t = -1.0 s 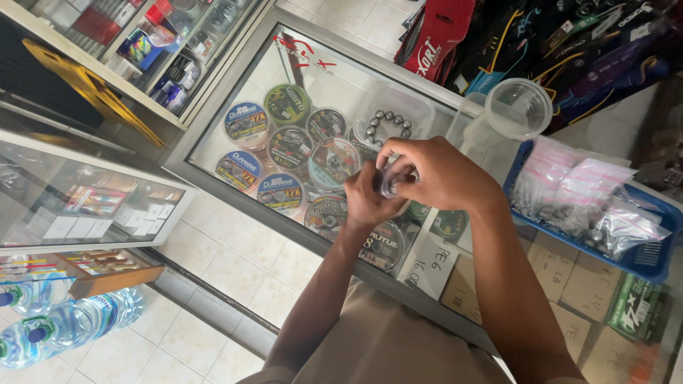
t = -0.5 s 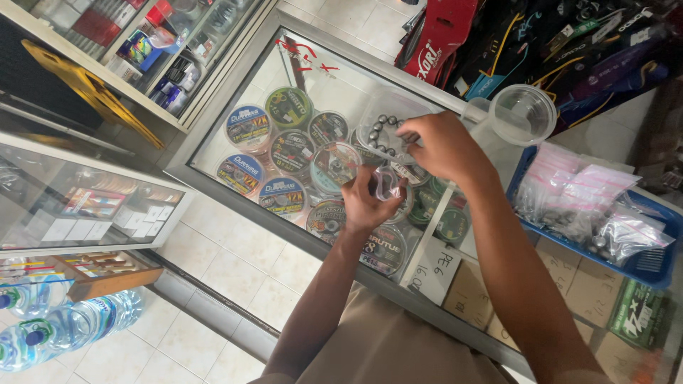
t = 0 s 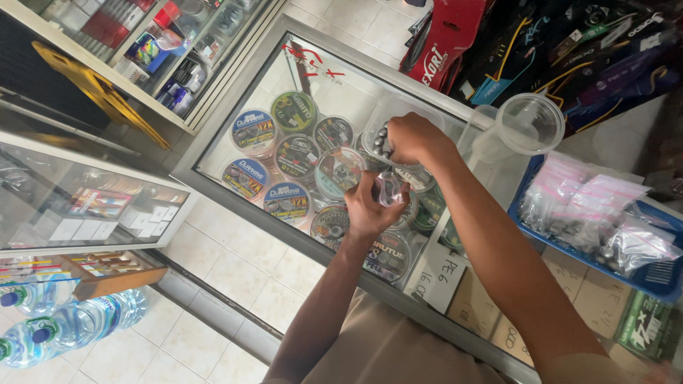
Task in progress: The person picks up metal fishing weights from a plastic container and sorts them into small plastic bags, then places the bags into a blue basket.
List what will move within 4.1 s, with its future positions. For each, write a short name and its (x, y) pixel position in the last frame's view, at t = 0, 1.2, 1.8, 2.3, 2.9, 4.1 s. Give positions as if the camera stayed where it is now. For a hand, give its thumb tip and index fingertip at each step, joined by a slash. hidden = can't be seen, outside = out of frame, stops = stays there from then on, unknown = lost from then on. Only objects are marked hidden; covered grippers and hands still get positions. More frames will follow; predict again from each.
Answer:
small clear plastic bag: (388, 190) (389, 192) (389, 197) (386, 190) (393, 173) (376, 173)
left hand: (407, 186)/(385, 187) (413, 196)/(384, 195) (409, 198)/(382, 196) (409, 193)/(383, 191) (381, 177)/(389, 173) (359, 166)/(365, 172)
right hand: (399, 153)/(398, 151) (407, 202)/(401, 173) (399, 203)/(377, 178) (400, 188)/(380, 171) (399, 188)/(395, 149) (380, 156)/(383, 152)

